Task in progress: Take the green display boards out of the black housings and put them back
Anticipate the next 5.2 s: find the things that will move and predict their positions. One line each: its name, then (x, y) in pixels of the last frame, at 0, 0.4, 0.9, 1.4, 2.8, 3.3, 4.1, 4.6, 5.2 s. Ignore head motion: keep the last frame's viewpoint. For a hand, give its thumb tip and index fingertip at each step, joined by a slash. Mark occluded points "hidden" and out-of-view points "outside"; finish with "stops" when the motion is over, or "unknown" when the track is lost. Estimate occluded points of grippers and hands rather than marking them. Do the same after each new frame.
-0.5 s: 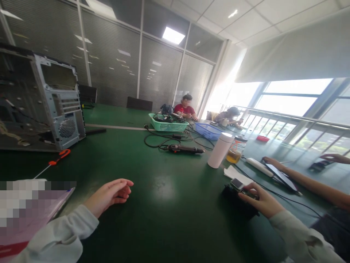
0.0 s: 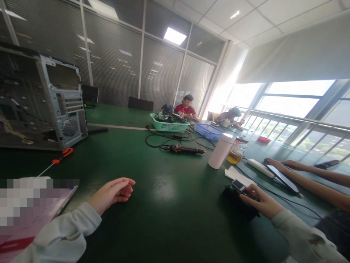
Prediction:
green display board: (244, 190) (243, 191) (245, 194) (259, 194) (252, 205) (249, 209) (247, 198) (251, 203) (240, 181)
black housing: (240, 202) (240, 202) (240, 202) (240, 202) (248, 219) (242, 215) (232, 200) (241, 213) (241, 205)
right hand: (241, 194)/(245, 193) (241, 194)/(246, 193) (245, 198)/(243, 190) (260, 187)/(254, 191) (249, 208)/(254, 209) (253, 213)/(247, 201) (248, 197)/(249, 197) (251, 191)/(245, 199) (242, 184)/(242, 184)

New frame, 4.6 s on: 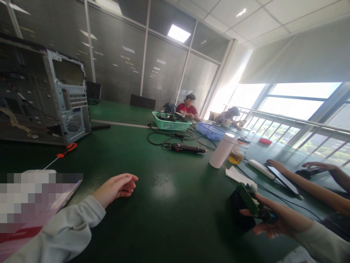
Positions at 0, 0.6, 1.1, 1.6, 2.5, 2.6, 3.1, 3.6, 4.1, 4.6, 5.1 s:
green display board: (252, 202) (241, 181) (256, 195) (247, 194) (258, 189) (259, 190) (268, 193) (252, 191) (243, 190) (241, 196) (232, 183)
black housing: (241, 212) (241, 204) (241, 204) (241, 204) (241, 204) (241, 204) (241, 204) (241, 204) (241, 204) (241, 204) (229, 188)
right hand: (252, 190)/(246, 199) (244, 183)/(243, 184) (257, 201)/(256, 197) (244, 196)/(246, 194) (258, 185)/(256, 186) (259, 187)/(256, 188) (273, 179)/(257, 195) (249, 191)/(248, 185) (240, 191)/(239, 187) (242, 200)/(240, 192) (232, 190)/(233, 181)

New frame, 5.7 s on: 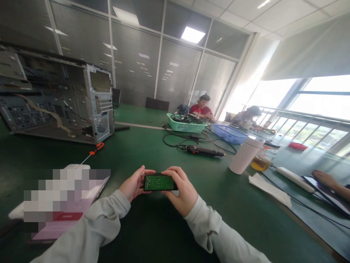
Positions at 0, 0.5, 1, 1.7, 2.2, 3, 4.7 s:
green display board: (160, 182) (168, 178) (170, 184) (167, 180) (164, 181) (142, 173) (157, 174)
black housing: (160, 183) (167, 185) (171, 185) (169, 183) (168, 196) (178, 178) hidden
left hand: (147, 165)/(155, 173) (153, 169)/(157, 184) (153, 167)/(157, 184) (160, 186)/(159, 178) (157, 172)/(154, 175) (141, 170)/(153, 173) (152, 173)/(155, 169)
right hand: (167, 192)/(162, 175) (168, 186)/(175, 183) (174, 178)/(169, 196) (175, 187)/(174, 174) (171, 191)/(172, 173) (180, 173)/(167, 183) (245, 202)/(244, 184)

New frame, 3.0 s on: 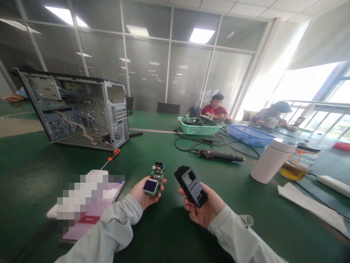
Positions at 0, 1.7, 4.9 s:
green display board: (154, 180) (168, 182) hidden
black housing: (191, 186) hidden (237, 199)
left hand: (154, 177)/(164, 180) (164, 181)/(167, 176) (166, 189)/(171, 191)
right hand: (193, 181)/(179, 191) (274, 222)/(270, 199) (226, 194)/(225, 198)

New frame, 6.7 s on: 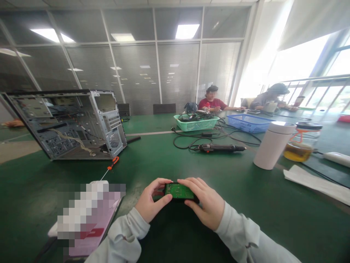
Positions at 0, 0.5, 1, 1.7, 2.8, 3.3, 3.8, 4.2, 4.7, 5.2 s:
green display board: (180, 191) (181, 193) (181, 196) (184, 197) (176, 206) (158, 184) (158, 184) (158, 183) (161, 184) (168, 198)
black housing: (182, 193) (183, 196) (181, 211) (183, 212) (184, 234) (193, 195) (187, 191) (190, 193) (251, 207) (336, 227)
left hand: (172, 195)/(172, 184) (173, 198)/(170, 191) (173, 191)/(169, 193) (176, 198)/(173, 199) (177, 199)/(180, 203) (157, 182)/(168, 185) (157, 182)/(167, 184) (157, 181)/(167, 183) (159, 180)/(169, 183) (167, 191)/(181, 205)
right hand: (189, 200)/(178, 183) (191, 202)/(181, 183) (183, 202)/(182, 190) (183, 198)/(185, 199) (180, 213)/(178, 203) (192, 179)/(184, 192) (187, 182)/(175, 198) (190, 202)/(192, 187) unknown

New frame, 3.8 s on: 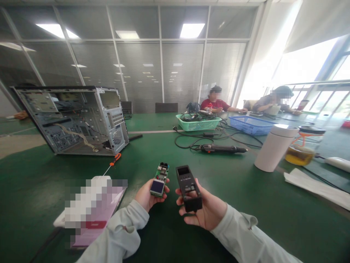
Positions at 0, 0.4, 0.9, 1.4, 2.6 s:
green display board: (160, 180) (160, 180) (162, 181) (170, 194) (184, 180)
black housing: (189, 188) (192, 190) (251, 206) (333, 228) (333, 228)
left hand: (159, 179)/(169, 181) (159, 178)/(169, 181) (160, 178)/(171, 181) (169, 187)/(182, 202) unknown
right hand: (188, 180)/(177, 195) (191, 199)/(193, 184) unknown

